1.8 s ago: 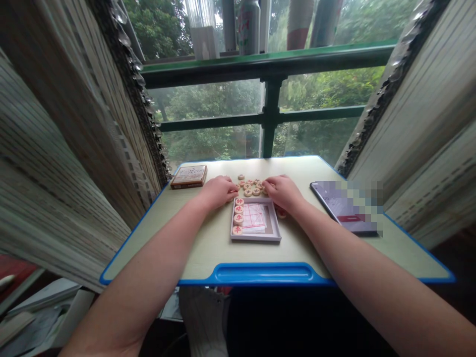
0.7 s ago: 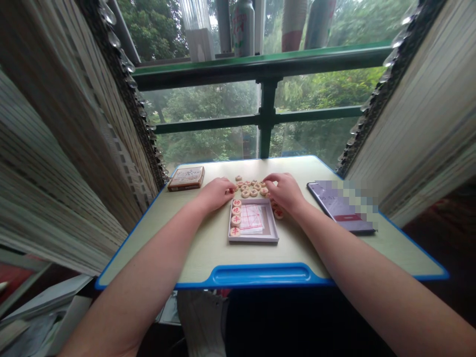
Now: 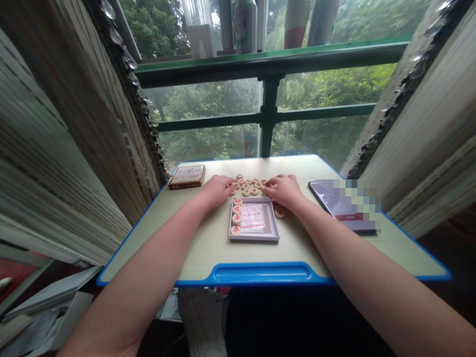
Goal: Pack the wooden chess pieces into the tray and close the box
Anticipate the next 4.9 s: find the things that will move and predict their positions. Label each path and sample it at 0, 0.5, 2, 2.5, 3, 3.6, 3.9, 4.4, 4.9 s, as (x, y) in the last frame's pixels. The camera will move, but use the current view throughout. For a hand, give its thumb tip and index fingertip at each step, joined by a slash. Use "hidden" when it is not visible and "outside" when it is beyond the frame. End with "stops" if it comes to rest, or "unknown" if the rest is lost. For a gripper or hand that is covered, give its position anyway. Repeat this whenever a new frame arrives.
round wooden chess piece with red character: hidden (266, 180) (251, 209) (252, 217) (244, 222) (240, 227) (239, 227) (236, 228) (234, 229)
left hand: (233, 186)/(237, 182) (230, 184)/(234, 181) (240, 192)/(234, 200) (246, 191)/(238, 200) (247, 194)/(241, 201) (249, 195)/(242, 200) (248, 196)/(241, 201) (247, 197)/(240, 202) (246, 197)/(238, 203)
right hand: (263, 187)/(265, 185) (266, 181)/(264, 179) (258, 211)/(253, 213) (259, 222)/(258, 224) (248, 226)/(253, 226) (241, 230)/(251, 232) (243, 230)/(251, 235) (244, 228)/(247, 233) (244, 230)/(237, 234)

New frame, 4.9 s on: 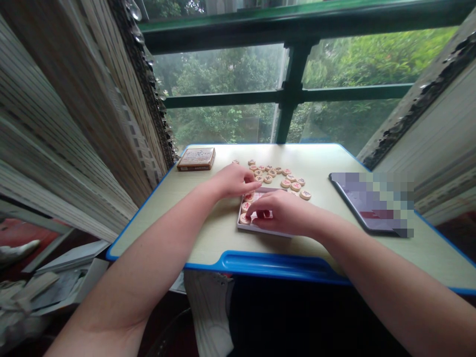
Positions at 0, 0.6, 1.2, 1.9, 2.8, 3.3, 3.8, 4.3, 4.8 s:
round wooden chess piece with red character: hidden hidden hidden hidden hidden (255, 171) (263, 170) (265, 171) (267, 173)
left hand: (260, 185)/(250, 191) (260, 183)/(250, 189) (260, 182)/(249, 188) (252, 170)/(259, 163) (259, 175)/(260, 182) (260, 172)/(261, 172) (267, 171)/(264, 158) (270, 173)/(263, 167) (271, 172)/(264, 169)
right hand: (256, 219)/(249, 223) (250, 221)/(248, 223) (252, 219)/(248, 223) (271, 187)/(268, 187) (271, 189)/(262, 188) (270, 184)/(264, 183) (270, 175)/(272, 172) (266, 177)/(266, 172) (267, 176)/(267, 171)

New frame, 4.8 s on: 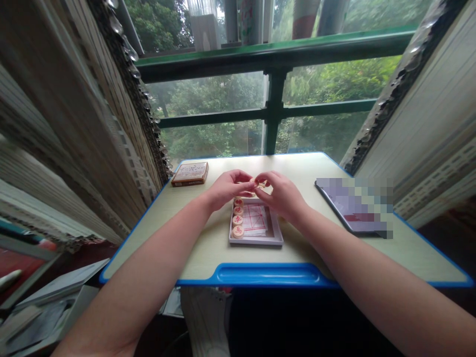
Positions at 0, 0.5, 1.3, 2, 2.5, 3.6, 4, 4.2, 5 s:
round wooden chess piece with red character: (256, 184) (255, 186) (249, 206) stops
round wooden chess piece with red character: hidden hidden hidden hidden hidden (234, 187) (234, 187) (236, 187) (250, 183)
left hand: (258, 184)/(252, 181) (258, 182)/(251, 181) (239, 168)/(240, 184) (243, 172)/(240, 186) (242, 176)/(237, 188) (234, 189)/(239, 186) (238, 191)/(241, 188) (240, 193)/(240, 190) (251, 187)/(250, 182)
right hand: (255, 187)/(255, 183) (253, 188)/(254, 183) (249, 209)/(249, 207) (249, 207)/(248, 207) (254, 205)/(248, 202) (284, 185)/(280, 183) (278, 190)/(274, 188) (276, 189)/(274, 187) (253, 181)/(250, 184)

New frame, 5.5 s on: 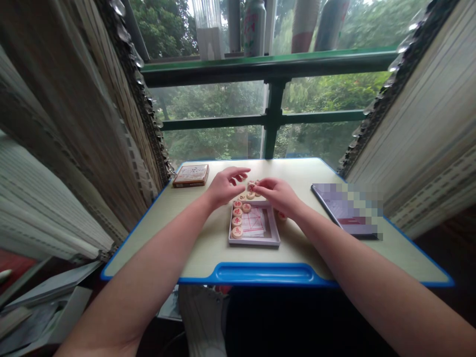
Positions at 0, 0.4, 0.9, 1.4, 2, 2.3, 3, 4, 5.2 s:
round wooden chess piece with red character: (251, 186) (248, 202) stops
round wooden chess piece with red character: hidden hidden hidden hidden hidden hidden hidden (238, 189) (246, 181)
left hand: (242, 185)/(250, 172) (236, 190)/(245, 188) (245, 198)/(252, 197) (236, 196)/(249, 199) (238, 195)/(249, 198) (239, 196)/(249, 198) (252, 183)/(254, 189) (242, 186)/(242, 191) (247, 184)/(248, 174)
right hand: (252, 186)/(253, 191) (250, 204)/(255, 206) (247, 205)/(253, 210) (246, 208)/(248, 205) (248, 207)/(247, 203) (257, 185)/(254, 181) (264, 178)/(260, 180) (276, 179)/(275, 185) (272, 175)/(268, 177)

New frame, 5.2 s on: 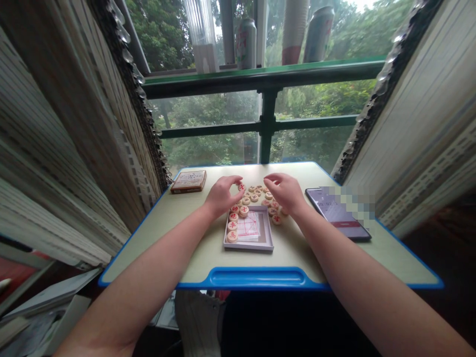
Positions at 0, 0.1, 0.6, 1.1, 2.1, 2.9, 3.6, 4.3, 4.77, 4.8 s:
round wooden chess piece with red character: (241, 186) (244, 186) (251, 189) (247, 222) (244, 222) stops
left hand: (242, 190)/(243, 179) (245, 190)/(246, 181) (248, 194)/(246, 164) (218, 181)/(226, 177) (237, 197)/(242, 200) (238, 198)/(241, 200) (238, 199)/(243, 200) (232, 191)/(237, 195) (228, 195)/(225, 198) (229, 196)/(226, 198)
right hand: (265, 180)/(262, 182) (257, 184)/(255, 186) (253, 189)/(257, 186) (251, 222)/(249, 222) (247, 226)/(247, 220) (245, 221)/(245, 217) (248, 211)/(247, 210) (252, 210)/(247, 211) (275, 203)/(273, 202) (275, 204)/(275, 204)

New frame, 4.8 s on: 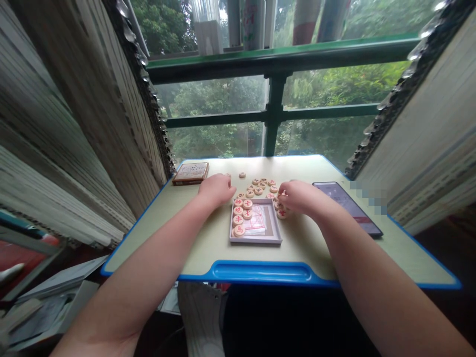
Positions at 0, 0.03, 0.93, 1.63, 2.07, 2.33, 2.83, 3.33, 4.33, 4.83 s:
round wooden chess piece with red character: hidden hidden (274, 192) (274, 194) (270, 187) (253, 198) (248, 212) stops
left hand: (231, 188)/(228, 190) (232, 188)/(229, 191) (237, 186)/(246, 179) (224, 182)/(226, 183) (227, 194)/(233, 190) (229, 189)/(234, 189) (231, 188)/(233, 191) (232, 188)/(234, 192) (233, 192)/(233, 196) (233, 192)/(233, 196)
right hand: (281, 196)/(278, 196) (281, 197)/(280, 198) (271, 194)/(272, 194) (274, 195)/(267, 194) (268, 187)/(265, 187) (253, 201)/(251, 203) (251, 213)/(247, 218) (250, 213)/(248, 214) (247, 215)/(252, 211) (246, 214)/(250, 212)

